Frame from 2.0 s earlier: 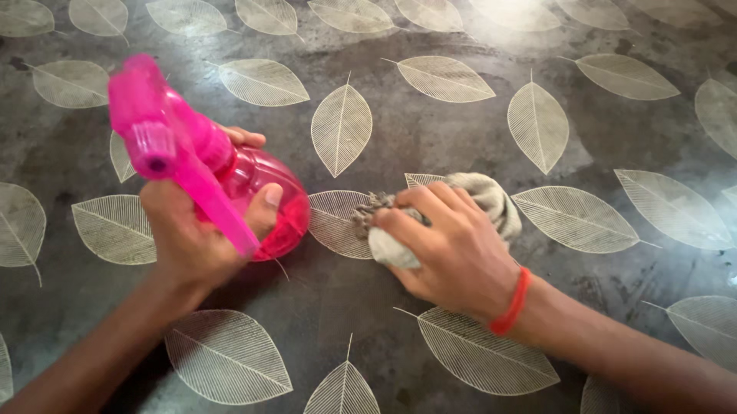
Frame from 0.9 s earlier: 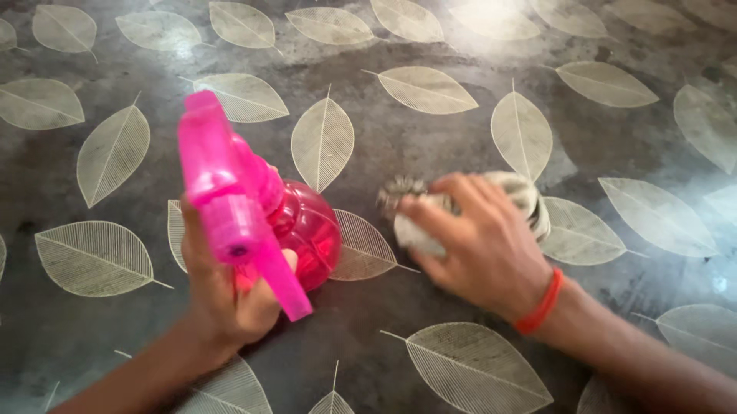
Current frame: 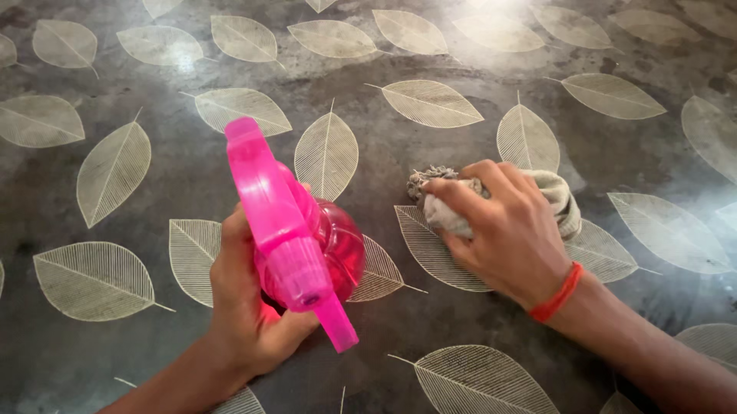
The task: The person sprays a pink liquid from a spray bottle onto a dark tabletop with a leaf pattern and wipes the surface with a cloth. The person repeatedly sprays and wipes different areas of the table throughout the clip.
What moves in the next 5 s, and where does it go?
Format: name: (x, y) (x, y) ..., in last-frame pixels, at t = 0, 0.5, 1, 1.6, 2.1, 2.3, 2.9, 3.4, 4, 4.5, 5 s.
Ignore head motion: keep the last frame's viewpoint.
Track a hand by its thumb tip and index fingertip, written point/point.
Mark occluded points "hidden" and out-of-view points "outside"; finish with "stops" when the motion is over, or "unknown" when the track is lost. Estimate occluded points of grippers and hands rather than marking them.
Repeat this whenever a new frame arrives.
pink spray bottle: (297, 232) (296, 238) (297, 246) (331, 243) (326, 249) (326, 248) (325, 251) (321, 253) (333, 243) (311, 235) (304, 228)
grey cleaning cloth: (497, 202) (479, 191) (488, 191) (491, 219) (473, 204) (488, 177) (515, 196) (505, 202) (500, 174) (547, 244) (576, 244)
left hand: (327, 294)/(281, 196) (332, 308)/(277, 201) (322, 329)/(275, 212) (355, 328)/(287, 205) (348, 334)/(292, 208) (349, 333)/(291, 207) (350, 329)/(305, 212) (352, 326)/(303, 212) (356, 325)/(306, 204) (354, 324)/(298, 208) (351, 319)/(300, 223)
right hand: (444, 223)/(434, 187) (414, 211)/(410, 179) (420, 218)/(424, 188) (408, 237)/(422, 203) (419, 235)/(409, 209) (424, 183)/(423, 156) (438, 199)/(442, 167) (427, 206)/(434, 178) (428, 166)/(449, 158) (486, 269)/(485, 242) (522, 276)/(513, 253)

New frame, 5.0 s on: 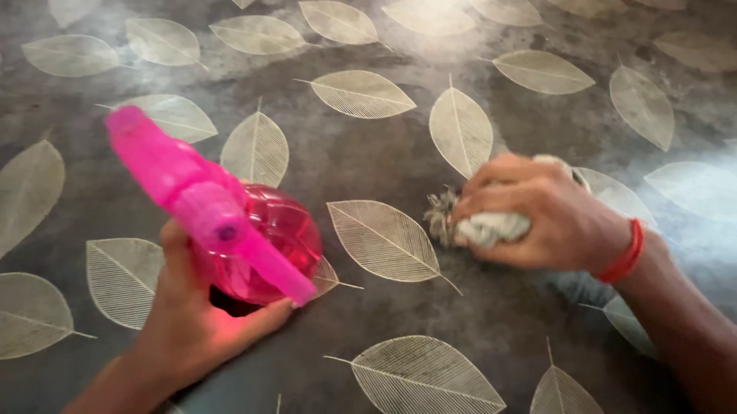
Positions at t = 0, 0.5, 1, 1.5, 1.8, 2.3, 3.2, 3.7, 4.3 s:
pink spray bottle: (228, 219) (195, 219) (187, 230) (192, 218) (192, 219) (204, 220) (309, 194) (310, 191) (310, 211)
grey cleaning cloth: (509, 209) (533, 213) (519, 227) (514, 189) (488, 236) (494, 227) (533, 207) (562, 183) (529, 187)
left hand: (292, 308)/(220, 213) (288, 302)/(233, 213) (287, 309)/(254, 227) (286, 308)/(255, 236) (284, 314)/(268, 252) (288, 312)/(258, 234) (357, 299)/(278, 169) (365, 293)/(293, 171) (362, 297)/(292, 191)
right hand: (462, 247)/(452, 224) (508, 262)/(488, 244) (474, 263)/(458, 241) (466, 220)/(459, 197) (439, 286)/(425, 256) (463, 278)/(440, 255) (467, 217)/(463, 194) (490, 182)/(492, 159) (461, 200)/(463, 178)

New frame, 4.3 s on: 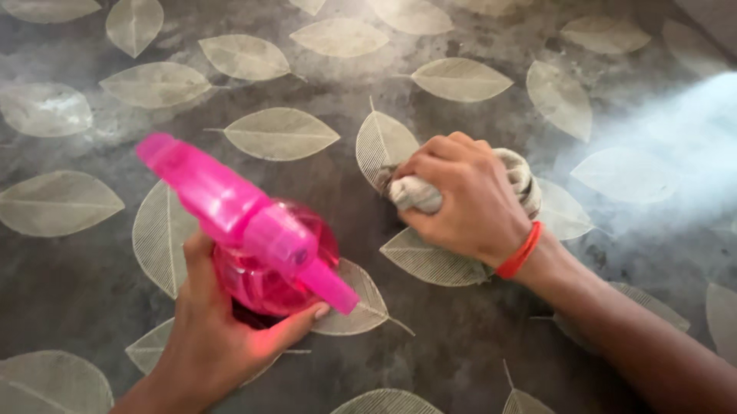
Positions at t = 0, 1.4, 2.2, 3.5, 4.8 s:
pink spray bottle: (259, 236) (279, 240) (289, 238) (293, 239) (259, 221)
grey cleaning cloth: (463, 186) (420, 124) (399, 101) (386, 113) (463, 178)
left hand: (323, 312)/(237, 218) (329, 317)/(240, 206) (331, 318)/(254, 211) (333, 321)/(248, 207) (323, 309)/(234, 202)
right hand: (406, 205)/(404, 185) (360, 151)/(355, 135) (341, 117)/(342, 117) (327, 143)/(322, 134) (407, 205)/(389, 191)

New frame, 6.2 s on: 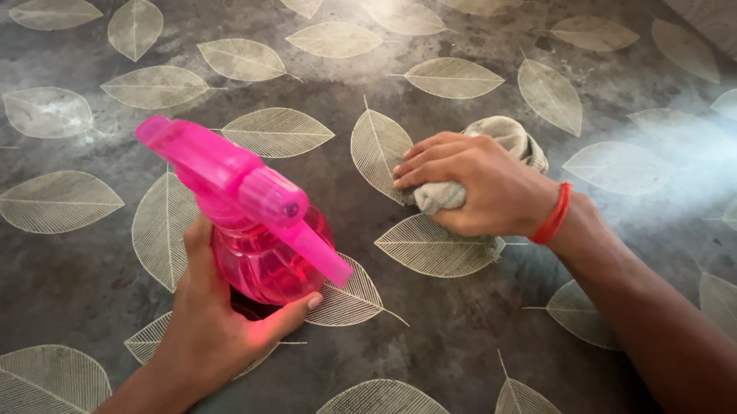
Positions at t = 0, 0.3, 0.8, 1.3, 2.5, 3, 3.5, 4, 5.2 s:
pink spray bottle: (251, 216) (248, 210) (243, 206) (241, 209) (243, 205) (243, 202) (249, 206) (277, 207) (278, 207)
grey cleaning cloth: (478, 167) (478, 182) (552, 226) (509, 290) (475, 210) (556, 169) (484, 227) (421, 324) (435, 284)
left hand: (315, 305)/(234, 201) (314, 299)/(226, 191) (312, 299)/(220, 189) (307, 299)/(213, 188) (311, 305)/(219, 191) (308, 304)/(219, 193) (312, 309)/(217, 193) (320, 316)/(224, 198) (322, 318)/(220, 200)
right hand: (433, 212)/(397, 183) (431, 223)/(404, 204) (473, 242)/(468, 233) (437, 344)/(427, 331) (386, 225)/(386, 217) (478, 147)/(478, 138) (424, 268)/(403, 257) (379, 406)/(328, 384) (390, 345)/(355, 327)

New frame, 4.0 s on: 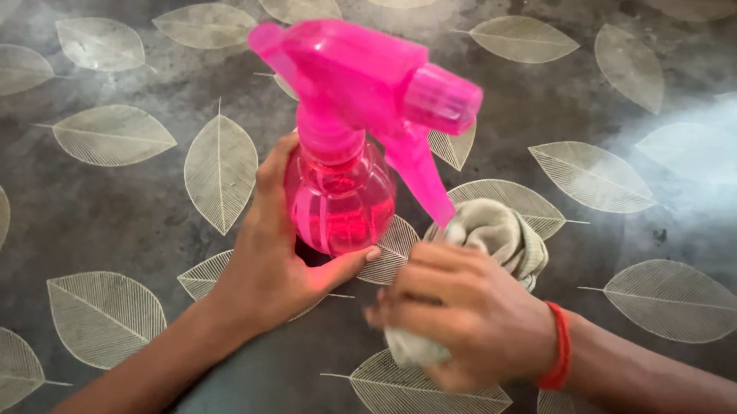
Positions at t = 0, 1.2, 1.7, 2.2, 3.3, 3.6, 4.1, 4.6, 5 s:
pink spray bottle: (343, 144) (343, 144) (341, 141) (335, 140) (323, 148) (318, 151) (302, 151) (308, 145) (337, 132)
grey cleaning cloth: (472, 270) (489, 234) (510, 197) (528, 177) (524, 192) (541, 185) (645, 178) (613, 106) (599, 85)
left hand: (373, 256)/(297, 128) (374, 259)/(293, 130) (373, 258)/(292, 131) (372, 257)/(291, 130) (367, 255)/(284, 127) (363, 254)/(286, 130) (357, 243)/(286, 137) (355, 232)/(299, 127) (373, 225)/(320, 106)
right hand: (425, 344)/(380, 316) (437, 291)/(407, 267) (438, 245)/(430, 222) (450, 209)/(446, 186) (442, 220)/(433, 198) (464, 204)/(451, 176) (562, 197)/(552, 174) (536, 109)/(531, 89) (524, 80)/(521, 64)

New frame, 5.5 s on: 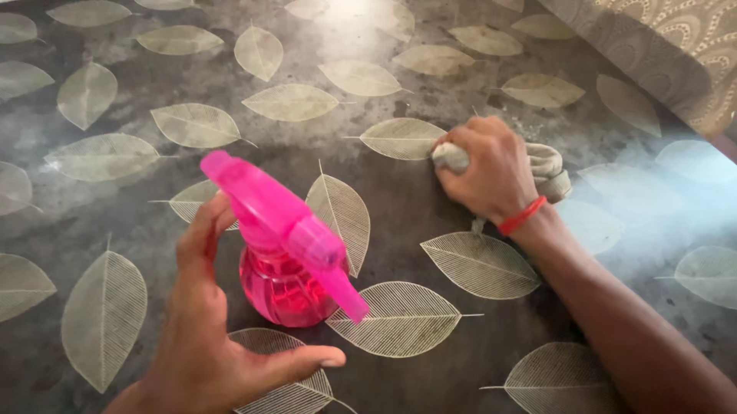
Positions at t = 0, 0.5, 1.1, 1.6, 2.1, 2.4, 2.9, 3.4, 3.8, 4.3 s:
pink spray bottle: (283, 247) (292, 244) (224, 164) (208, 146) (189, 91) (187, 92) (155, 105) (148, 108) (176, 103) (198, 105)
grey cleaning cloth: (507, 170) (488, 175) (485, 180) (468, 169) (473, 163) (476, 162) (477, 163) (479, 166) (464, 162) (470, 153)
left hand: (334, 356)/(214, 193) (370, 294)/(296, 202) (300, 182)/(219, 131) (273, 154)/(189, 101) (281, 96)/(207, 28) (277, 106)/(219, 40) (246, 97)/(179, 53) (238, 95)/(177, 55) (274, 112)/(230, 60) (287, 104)/(237, 61)
right hand: (443, 164)/(440, 150) (427, 178)/(424, 163) (421, 163)/(428, 152) (407, 138)/(417, 129) (408, 138)/(412, 130) (411, 138)/(413, 129) (413, 142)/(417, 132) (414, 145)/(417, 134) (400, 147)/(401, 136) (421, 122)/(425, 114)

